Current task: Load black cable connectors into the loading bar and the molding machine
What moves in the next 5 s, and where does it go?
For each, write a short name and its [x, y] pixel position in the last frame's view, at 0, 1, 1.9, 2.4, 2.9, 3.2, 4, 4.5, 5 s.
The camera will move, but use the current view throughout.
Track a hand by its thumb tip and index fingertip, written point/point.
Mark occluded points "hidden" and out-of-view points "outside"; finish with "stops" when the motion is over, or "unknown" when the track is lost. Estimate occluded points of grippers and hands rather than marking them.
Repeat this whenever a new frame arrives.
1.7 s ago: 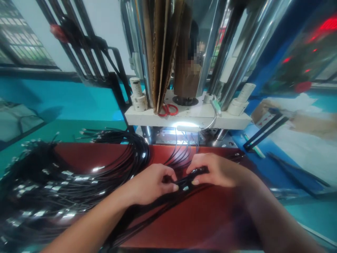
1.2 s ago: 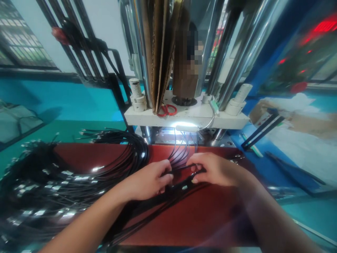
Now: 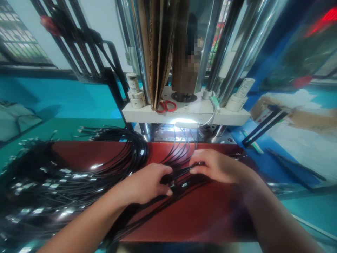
bunch of black cables with metal connectors: [179, 174] [180, 172] [180, 172] [180, 172] [179, 169] [179, 168] [179, 162] [207, 162] [210, 158]
left hand: [171, 193]/[168, 186] [176, 181]/[171, 185] [176, 182]/[173, 180] [175, 184]/[172, 180] [172, 188]/[172, 180] [171, 184]/[171, 177] [176, 174]/[175, 180] [204, 176]/[205, 170] [211, 171]/[208, 167]
right hand: [194, 171]/[191, 169] [192, 168]/[190, 164] [195, 171]/[191, 169] [198, 169]/[198, 173] [201, 163]/[192, 166] [203, 163]/[191, 163] [187, 179]/[174, 155] [209, 146]/[193, 147] [223, 130]/[209, 134]

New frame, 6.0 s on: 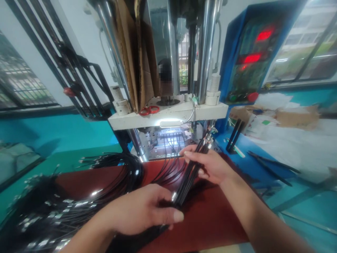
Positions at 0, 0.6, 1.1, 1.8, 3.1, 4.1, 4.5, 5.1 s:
bunch of black cables with metal connectors: [184, 186] [188, 207] [192, 208] [184, 204] [185, 207] [175, 211] [184, 212] [185, 214]
left hand: [186, 215]/[180, 218] [192, 184]/[196, 187] [197, 190]/[199, 189] [181, 175]/[188, 173] [188, 178]/[189, 176] [178, 170]/[181, 166] [190, 185]/[191, 184] [189, 185]/[191, 183]
right hand: [188, 154]/[182, 154] [174, 166]/[174, 165] [182, 153]/[179, 150] [177, 167]/[179, 165] [189, 148]/[188, 144] [177, 163]/[175, 160] [181, 160]/[171, 154] [184, 156]/[185, 155]

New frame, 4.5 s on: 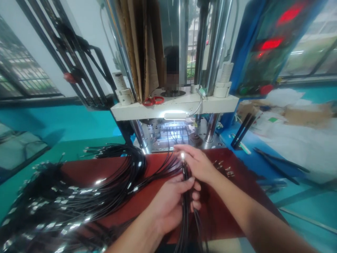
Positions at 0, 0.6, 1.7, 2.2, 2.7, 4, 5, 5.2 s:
bunch of black cables with metal connectors: [187, 205] [187, 207] [193, 218] [199, 199] [203, 200] [193, 218] [193, 222] [192, 222]
metal loading bar: hidden hidden [216, 170] [215, 173] [209, 177] [210, 176] [208, 174] [207, 173]
left hand: [194, 180]/[195, 179] [192, 180]/[194, 177] [212, 203]/[204, 193] [219, 199]/[213, 203] [222, 208]/[214, 213] [214, 196]/[206, 196] [211, 199]/[211, 200] [216, 197]/[208, 198]
right hand: [185, 154]/[175, 147] [187, 150]/[188, 149] [230, 179]/[220, 188] [229, 184]/[222, 199] [223, 187]/[213, 194] [222, 184]/[215, 194] [220, 185]/[210, 183] [220, 185]/[211, 182]

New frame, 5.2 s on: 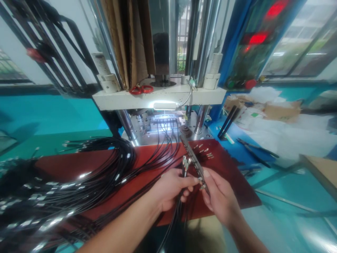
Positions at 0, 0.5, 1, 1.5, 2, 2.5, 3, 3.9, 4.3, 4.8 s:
bunch of black cables with metal connectors: [179, 205] [181, 205] [174, 201] [177, 200] [172, 197] [177, 199] [177, 202] [174, 197] [175, 196] [174, 200]
left hand: [201, 181]/[194, 183] [201, 178]/[195, 182] [190, 173]/[184, 173] [189, 175]/[187, 175] [181, 169]/[180, 170] [194, 174]/[188, 174] [198, 177]/[192, 178] [185, 172]/[186, 165] [184, 171]/[181, 167] [190, 170]/[182, 173]

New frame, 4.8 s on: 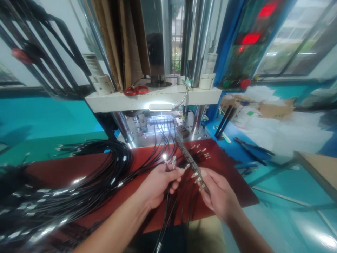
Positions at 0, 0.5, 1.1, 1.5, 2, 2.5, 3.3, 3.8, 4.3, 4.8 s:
metal loading bar: [192, 164] [191, 164] [188, 164] [190, 164] [189, 165] stops
left hand: [187, 171]/[180, 175] [190, 173]/[182, 178] [193, 172]/[184, 176] [182, 177]/[180, 174] [184, 169]/[177, 173] [184, 170]/[176, 175] [165, 158]/[170, 159] [180, 165]/[174, 170] [179, 164]/[175, 169] [168, 163]/[165, 166]
right hand: [201, 170]/[194, 171] [200, 171]/[193, 171] [197, 176]/[191, 172] [200, 170]/[193, 172] [199, 171]/[192, 172] [197, 174]/[189, 174] [200, 171]/[193, 172] [197, 173]/[191, 173] [197, 176]/[189, 174] [198, 172]/[191, 173]

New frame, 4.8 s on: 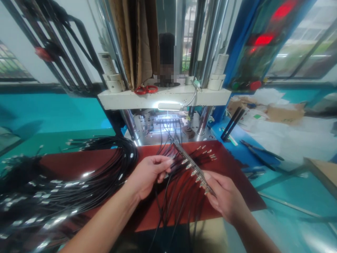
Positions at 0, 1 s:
left hand: [175, 162]/[171, 165] [181, 161]/[179, 165]

